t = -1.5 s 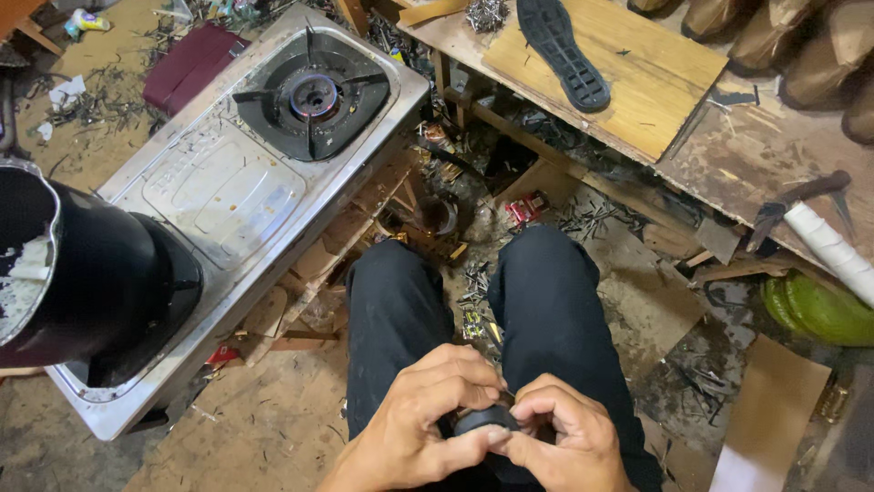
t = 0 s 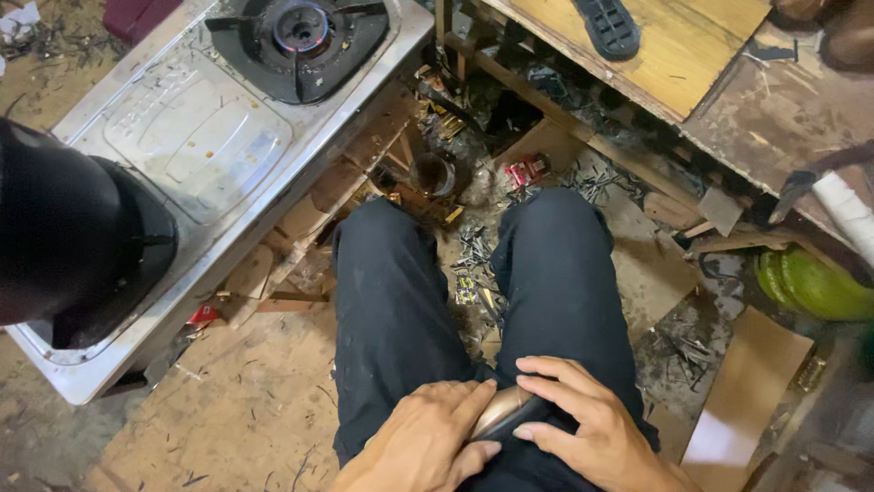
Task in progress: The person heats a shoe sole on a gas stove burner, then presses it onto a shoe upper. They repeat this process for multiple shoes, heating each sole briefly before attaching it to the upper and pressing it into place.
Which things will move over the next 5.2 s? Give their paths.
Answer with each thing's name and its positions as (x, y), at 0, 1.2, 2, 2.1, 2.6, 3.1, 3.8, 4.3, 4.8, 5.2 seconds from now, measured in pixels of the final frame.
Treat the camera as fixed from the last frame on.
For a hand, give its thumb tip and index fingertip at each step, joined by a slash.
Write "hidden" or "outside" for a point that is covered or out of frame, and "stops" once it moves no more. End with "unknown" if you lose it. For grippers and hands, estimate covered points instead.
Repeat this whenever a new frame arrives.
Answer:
bronze shoe on last with black sole: (500, 415) (494, 439) (505, 362) (502, 361) (456, 370) (487, 382) (503, 374) (505, 347) (522, 348) (545, 422)
hammer with white-wrapped handle: (843, 209) (843, 209) (843, 209) (843, 209) (843, 209) (852, 205) (622, 394) (593, 305) (652, 383) (674, 466)
left hand: (493, 454)/(491, 384) (482, 473)/(490, 401) (481, 332)/(437, 244) (476, 332)/(442, 254) (444, 316)/(447, 272) (442, 279)/(469, 275) (502, 273)/(514, 288) (543, 318)/(507, 290) (546, 351)/(533, 289) (567, 434)/(566, 375)
right hand: (525, 435)/(522, 382) (513, 457)/(507, 415) (518, 415)/(525, 359) (518, 409)/(523, 360) (617, 311)/(622, 265) (818, 198)/(840, 171) (579, 394)/(576, 372) (554, 297)/(548, 298) (597, 370)/(589, 327) (617, 467)/(606, 417)

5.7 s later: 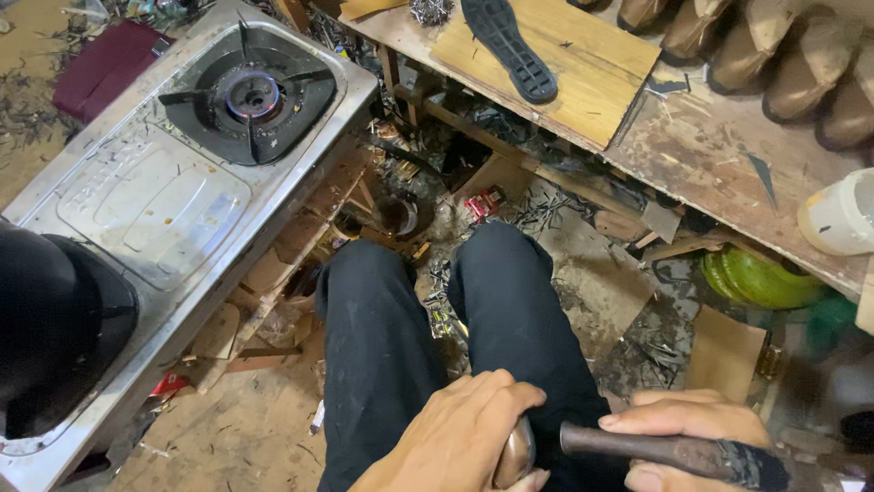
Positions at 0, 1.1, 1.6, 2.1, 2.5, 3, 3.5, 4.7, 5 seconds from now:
bronze shoe on last with black sole: (513, 458) (526, 357) (460, 368) (462, 381) (467, 373) (471, 368) (452, 381) (469, 354) (465, 344)
hammer with white-wrapped handle: (683, 458) (686, 461) (537, 468) (572, 405) (538, 357) (551, 345) (563, 355) (575, 315) (557, 259)
left hand: (542, 485)/(532, 398) (498, 407)/(514, 382) (448, 362)/(493, 376) (451, 395)/(496, 399) (450, 404)/(508, 412) (476, 422)/(470, 368) (457, 322)/(450, 305) (481, 365)/(465, 339) (480, 342)/(464, 320)
right hand: (636, 481)/(615, 428) (615, 441)/(636, 377) (542, 486)/(539, 442) (548, 425)/(541, 406) (535, 376)/(530, 368) (561, 347)/(538, 342) (556, 376)/(539, 363) (551, 371)/(541, 365) (527, 326)/(515, 327)

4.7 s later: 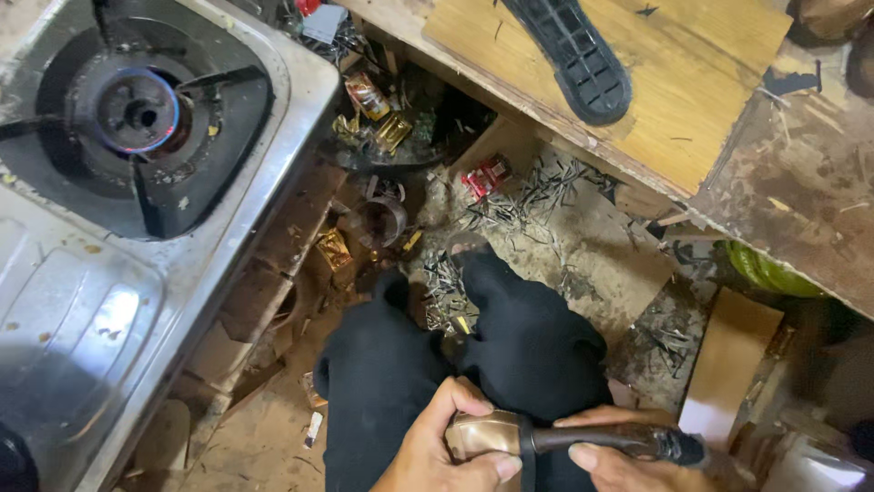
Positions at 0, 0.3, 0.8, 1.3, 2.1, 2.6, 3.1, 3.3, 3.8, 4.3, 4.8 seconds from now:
bronze shoe on last with black sole: (488, 444) (484, 443) outside outside outside (475, 454) (478, 439) (479, 433) (478, 448) (513, 483) (474, 430)
hammer with white-wrapped handle: (639, 446) (631, 420) outside outside outside outside (619, 485) (618, 478) (633, 487) (609, 484) (558, 478)
left hand: (504, 464)/(480, 418) (504, 446)/(480, 401) outside outside outside (479, 489)/(494, 447) (494, 487)/(475, 417) (496, 486)/(476, 423) outside/(500, 440) outside/(501, 472) (412, 484)/(392, 416)
right hand: (583, 448)/(567, 426) (564, 423)/(544, 406) outside outside outside outside/(569, 477) (572, 487)/(563, 465) (572, 475)/(567, 475) (593, 478)/(578, 464) outside/(564, 463) (540, 489)/(527, 431)

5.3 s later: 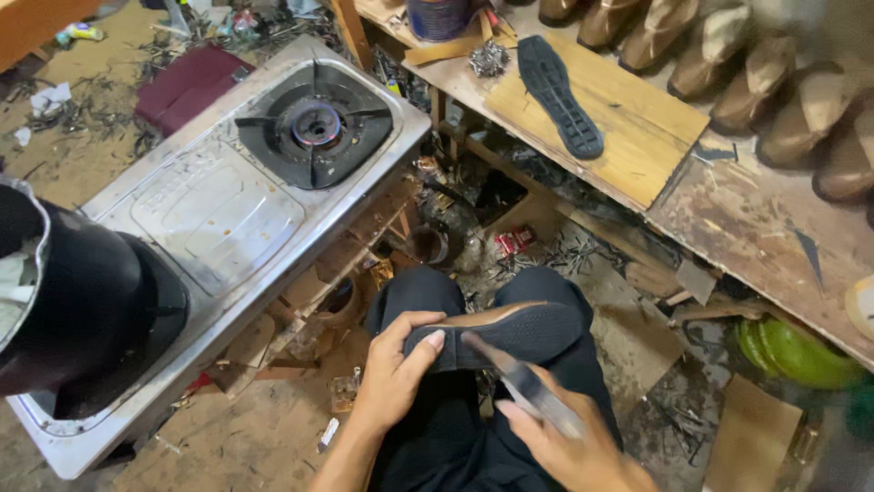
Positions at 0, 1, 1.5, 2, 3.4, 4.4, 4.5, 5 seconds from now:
hammer with white-wrapped handle: (530, 394) (823, 421) (838, 468) (723, 447) (616, 443) (492, 408) (516, 430) (567, 463)
left hand: (437, 337)/(439, 319) (465, 346)/(474, 300) (464, 360)/(474, 303) (462, 353)/(475, 298) (451, 379)/(422, 317) (445, 383)/(429, 315) (450, 384)/(428, 318) (451, 392)/(428, 326)
right hand: (523, 429)/(520, 378) (739, 476)/(776, 396) outside/(745, 432) (613, 475)/(609, 450) (542, 456)/(537, 417) (509, 429)/(507, 399) (531, 460)/(523, 424) (541, 469)/(533, 429)

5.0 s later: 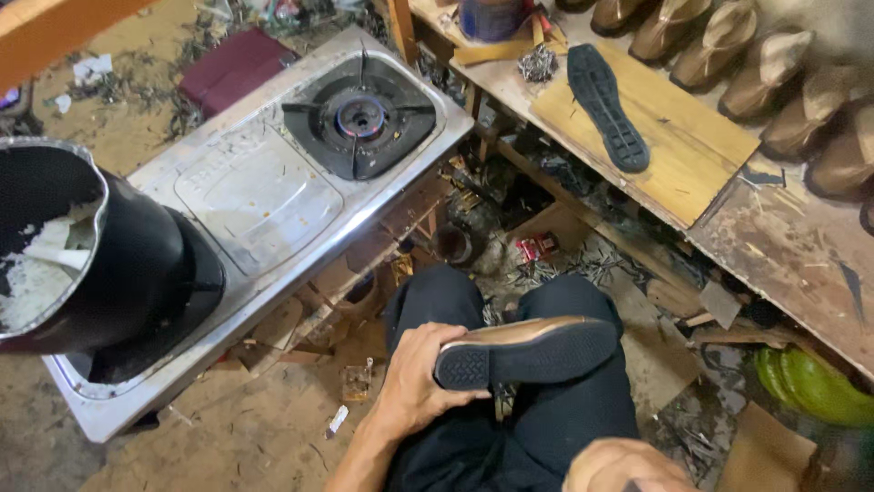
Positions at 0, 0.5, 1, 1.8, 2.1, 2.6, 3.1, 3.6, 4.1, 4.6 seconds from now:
bronze shoe on last with black sole: (526, 354) (538, 351) (536, 355) (531, 385) (527, 400) (541, 434) (524, 456) (524, 450) (500, 434) (514, 437)
hammer with white-wrapped handle: (631, 485) (718, 403) (695, 393) (852, 311) (841, 326) stops
left hand: (476, 396)/(459, 329) (505, 377)/(520, 312) (507, 359)/(523, 312) (544, 434)/(543, 337) (529, 439)/(533, 365) (531, 433)/(530, 364) (511, 442)/(518, 402) (515, 442)/(508, 400) (420, 355)/(443, 327) (430, 352)/(454, 324)
right hand: (566, 483)/(561, 442) (693, 446)/(697, 408) (678, 422)/(692, 392) (839, 347)/outside (758, 359)/(791, 332) (574, 466)/(586, 432) (553, 491)/(561, 473) (547, 491)/(562, 467) (589, 478)/(580, 444) (582, 489)/(585, 469)

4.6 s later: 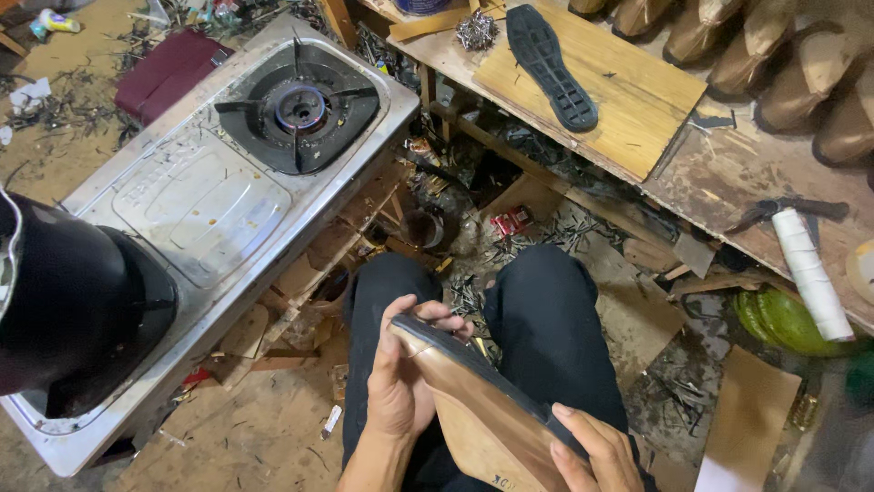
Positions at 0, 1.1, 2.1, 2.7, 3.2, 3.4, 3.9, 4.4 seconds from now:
bronze shoe on last with black sole: (489, 407) (475, 437) (669, 133) outside outside outside outside outside
left hand: (388, 333)/(413, 302) (436, 342)/(451, 328) (421, 281)/(416, 267) (439, 267)/(432, 262) (433, 273)/(424, 270) (433, 273)/(425, 271) (436, 271)/(427, 271) (428, 264)/(417, 239)
right hand: (559, 447)/(558, 428) (521, 464)/(509, 429) (692, 183)/(731, 78) outside outside outside outside outside

